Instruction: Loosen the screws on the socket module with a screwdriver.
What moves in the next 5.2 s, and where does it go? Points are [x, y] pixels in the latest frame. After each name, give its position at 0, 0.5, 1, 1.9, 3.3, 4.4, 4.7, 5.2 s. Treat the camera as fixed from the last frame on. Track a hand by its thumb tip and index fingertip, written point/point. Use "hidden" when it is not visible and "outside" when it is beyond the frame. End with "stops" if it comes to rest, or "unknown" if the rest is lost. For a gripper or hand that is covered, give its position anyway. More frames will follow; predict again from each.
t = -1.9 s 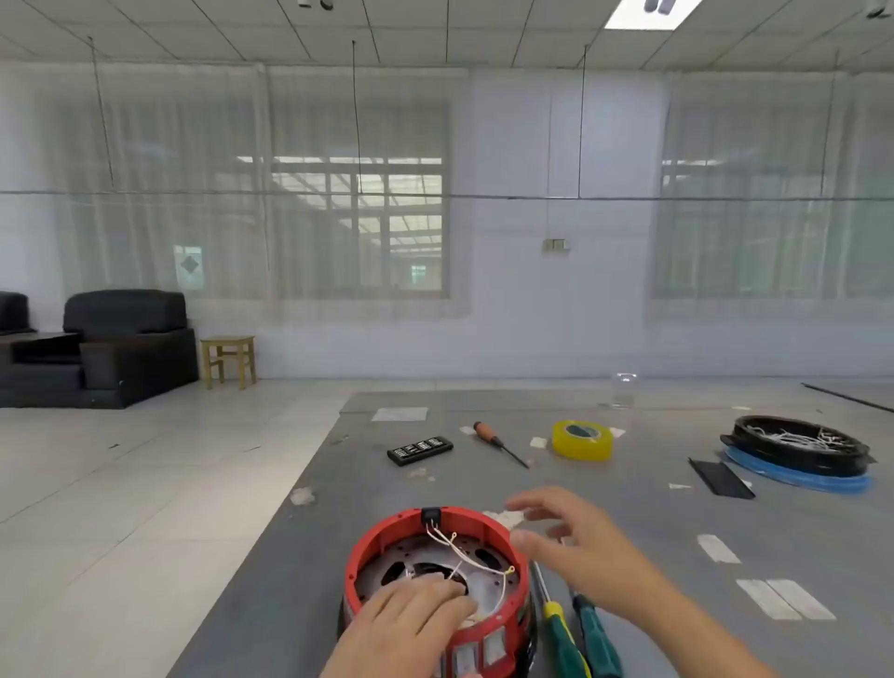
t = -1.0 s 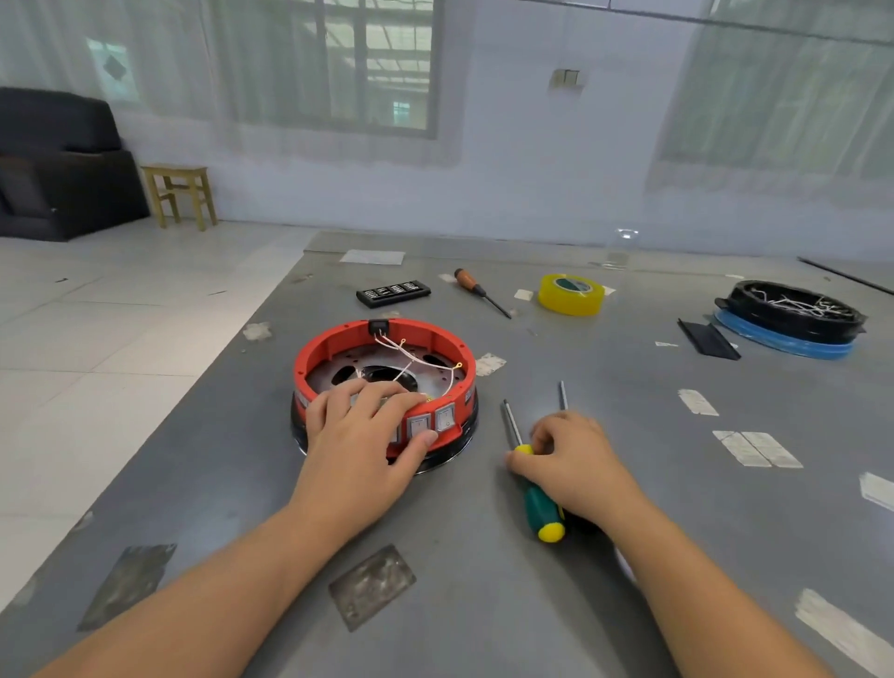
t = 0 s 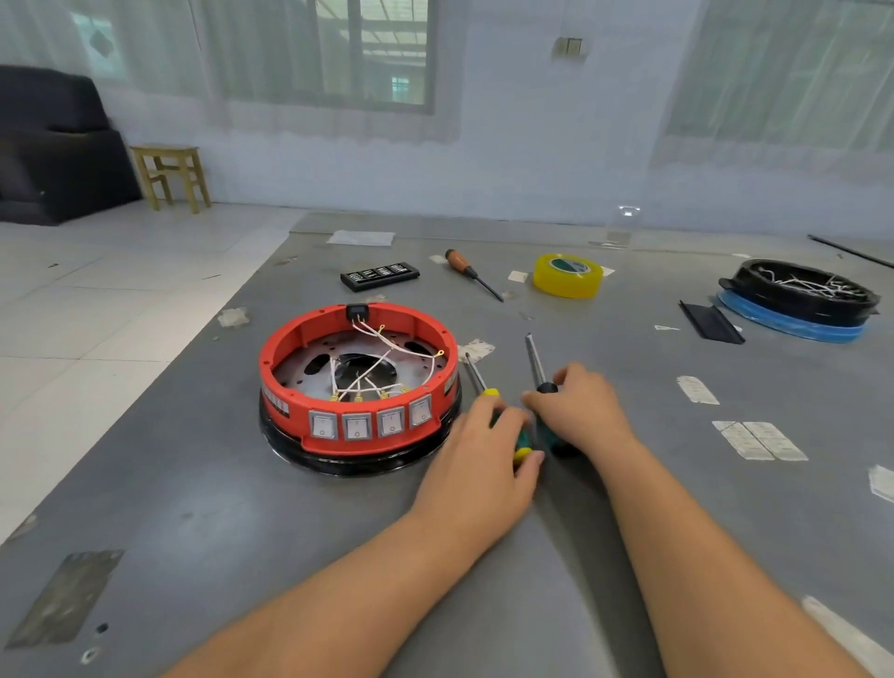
red round appliance housing with wires: [359, 383] [359, 383] [359, 383] [352, 376] [377, 294] [355, 276] [325, 267] [312, 275]
green and yellow screwdriver: [497, 410] [505, 400] [506, 397] [558, 367] stops
long screwdriver with teal and black handle: [545, 386] [564, 373] [550, 381] [581, 361] [482, 348] [461, 343] [472, 344] [441, 371]
left hand: [541, 446]/[528, 411] [522, 438]/[525, 413] [504, 441]/[515, 407] [385, 460]/[376, 402] [387, 402]/[387, 348] [369, 360]/[364, 346] [333, 348]/[296, 328] [310, 356]/[288, 334]
right hand: [529, 395]/[552, 389] [575, 380]/[556, 371] [506, 387]/[538, 389] [566, 385]/[584, 373] [436, 332]/[442, 346] [450, 324]/[434, 350] [466, 342]/[445, 358] [439, 378]/[454, 385]

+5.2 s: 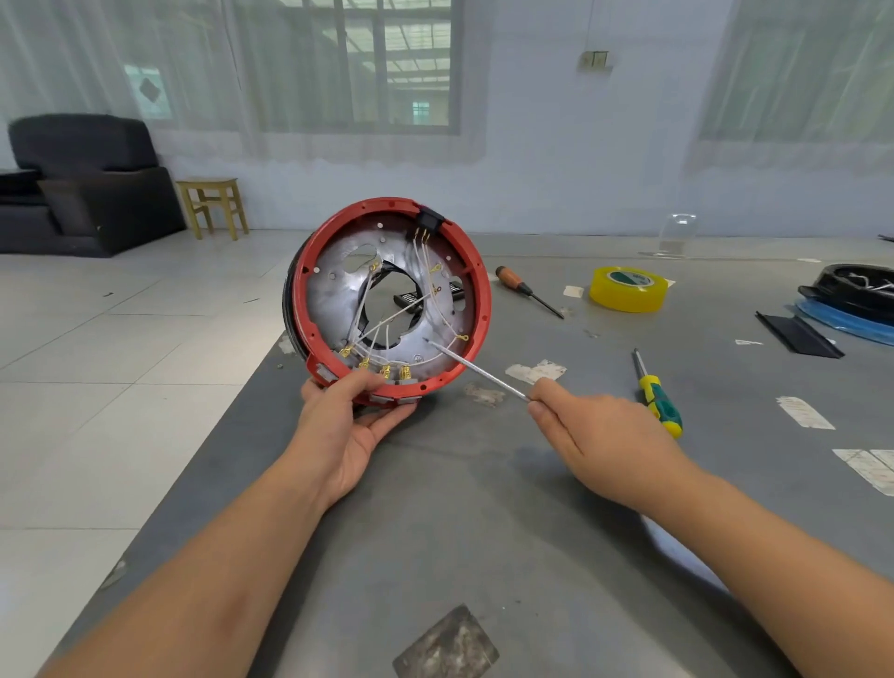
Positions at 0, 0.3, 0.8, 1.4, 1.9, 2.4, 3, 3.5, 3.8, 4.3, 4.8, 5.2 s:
red round appliance housing with wires: [388, 299] [382, 299] [400, 302] [404, 303] [409, 303] [415, 304] [417, 304] [389, 301] [382, 302] [385, 300] [406, 303] [420, 306]
long screwdriver with teal and black handle: [529, 398] [524, 416] [528, 414] [525, 414] [528, 418] [527, 424] [528, 427] [519, 421] [516, 417] [521, 417] [529, 422] [533, 422]
left hand: [386, 384]/[358, 361] [383, 392]/[373, 372] [390, 396]/[362, 363] [394, 397]/[358, 356] [396, 400]/[357, 355] [397, 403]/[361, 352] [399, 402]/[364, 349] [387, 390]/[354, 362] [385, 387]/[354, 366] [386, 389]/[361, 367] [389, 399]/[367, 363] [393, 402]/[376, 362]
right hand: [532, 407]/[544, 413] [524, 422]/[537, 423] [534, 420]/[554, 417] [527, 420]/[545, 419] [530, 423]/[548, 421] [530, 429]/[543, 428] [530, 432]/[534, 426] [518, 428]/[533, 427] [536, 444]/[542, 443] [523, 423]/[537, 427] [533, 422]/[537, 425] [538, 418]/[541, 426]

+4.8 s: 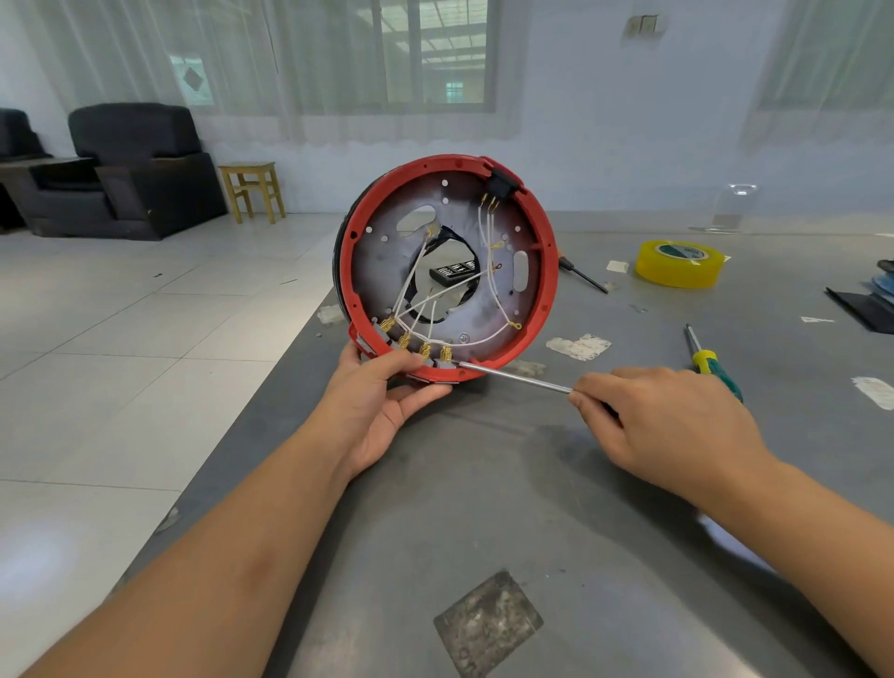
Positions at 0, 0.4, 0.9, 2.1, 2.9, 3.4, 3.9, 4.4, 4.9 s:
long screwdriver with teal and black handle: [574, 391] [578, 391] [568, 399] [552, 396] stops
left hand: [427, 366]/[404, 330] [431, 368]/[414, 329] [425, 365]/[405, 336] [423, 362]/[407, 338] [426, 357]/[429, 353] [413, 369]/[409, 359] [418, 377]/[389, 335] [421, 377]/[392, 329] [419, 370]/[390, 338]
right hand: [579, 390]/[581, 396] [585, 386]/[586, 397] [571, 400]/[572, 404] [553, 400]/[572, 408] [556, 401]/[575, 408] [558, 399]/[573, 404] [555, 403]/[567, 407] stops

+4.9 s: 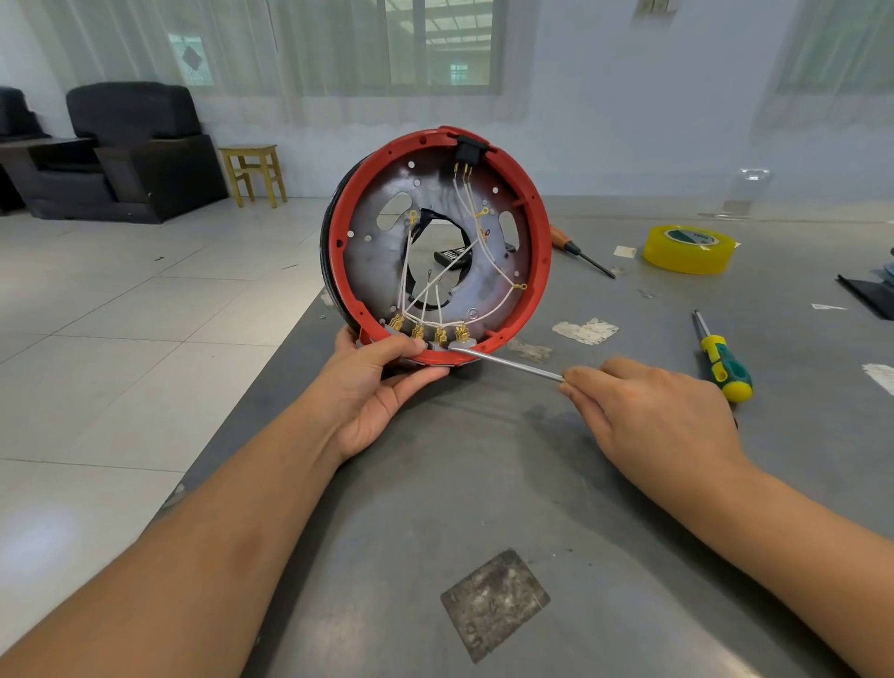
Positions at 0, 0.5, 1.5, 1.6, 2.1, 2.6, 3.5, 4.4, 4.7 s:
red round appliance housing with wires: [436, 247] [436, 247] [478, 254] [472, 252] [449, 244] [448, 245] [453, 244] [456, 243] [463, 249]
long screwdriver with teal and black handle: [564, 379] [574, 377] [581, 381] [579, 383] [565, 393] [558, 386] [562, 385] [566, 386] [588, 349]
left hand: [425, 351]/[396, 319] [425, 353]/[397, 321] [438, 363]/[401, 295] [437, 362]/[400, 298] [428, 353]/[395, 305] [428, 351]/[400, 314] [428, 349]/[397, 296] [427, 344]/[389, 286] [431, 347]/[397, 287]
right hand: [565, 385]/[572, 386] [574, 375]/[578, 384] [587, 379]/[584, 386] [584, 382]/[578, 389] [565, 393]/[572, 403] [556, 387]/[570, 396] [561, 387]/[569, 391] [564, 387]/[564, 396] [588, 357]/[589, 363]

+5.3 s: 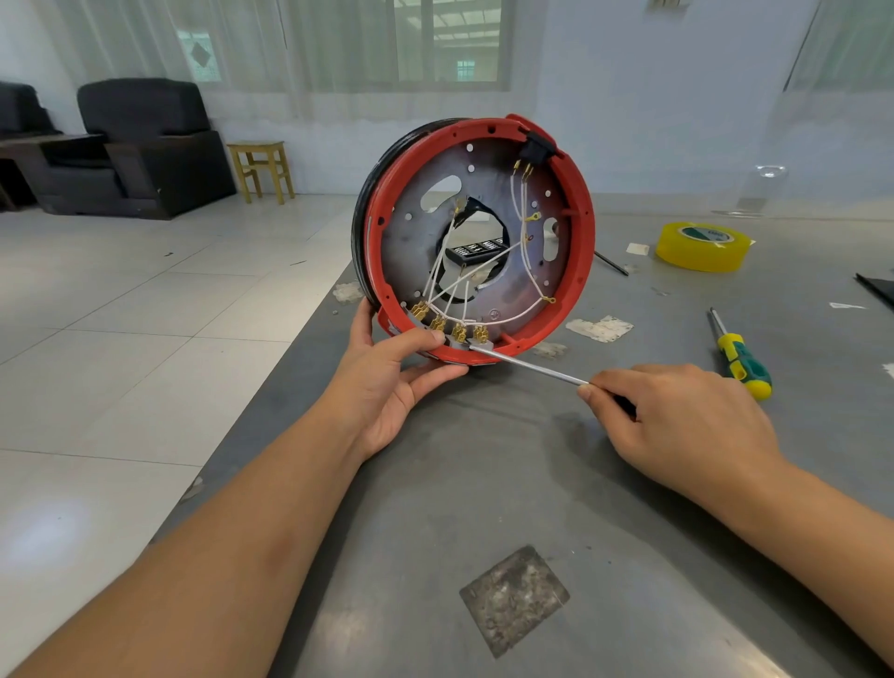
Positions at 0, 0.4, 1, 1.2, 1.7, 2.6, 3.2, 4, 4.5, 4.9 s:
red round appliance housing with wires: [474, 242] [485, 243] [486, 244] [476, 240] [461, 239] [455, 243] [477, 245] [461, 235] [456, 236] [452, 235]
left hand: [447, 345]/[397, 284] [451, 357]/[400, 281] [451, 354]/[401, 281] [446, 346]/[407, 280] [440, 337]/[408, 298] [438, 338]/[407, 309] [446, 347]/[416, 297] [441, 336]/[419, 309] stops

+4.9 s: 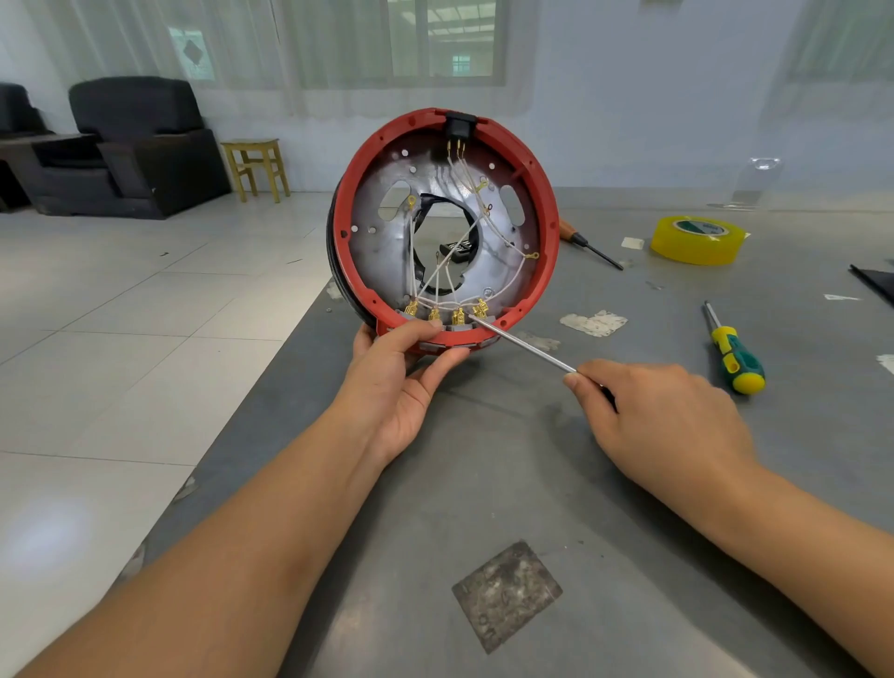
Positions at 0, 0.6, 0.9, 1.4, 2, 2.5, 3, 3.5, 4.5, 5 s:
red round appliance housing with wires: [443, 231] [447, 230] [449, 231] [463, 231] [456, 231] [437, 228] [444, 234] [462, 239] [455, 241] [448, 242]
long screwdriver with teal and black handle: [577, 372] [587, 372] [587, 375] [596, 368] [594, 373] [580, 376] [574, 378] [575, 384] [580, 382] [580, 379]
left hand: [441, 329]/[414, 309] [443, 331]/[402, 299] [450, 336]/[402, 303] [451, 334]/[409, 296] [446, 336]/[419, 309] [442, 332]/[414, 317] [450, 334]/[418, 318] [443, 314]/[430, 315] [430, 341]/[443, 357] [415, 344]/[441, 364]
right hand: [573, 371]/[587, 387] [581, 369]/[591, 380] [581, 372]/[587, 383] [594, 363]/[598, 379] [591, 369]/[592, 379] [579, 376]/[585, 391] [573, 378]/[584, 394] [573, 385]/[579, 394] [575, 379]/[574, 384] [577, 376]/[581, 384]

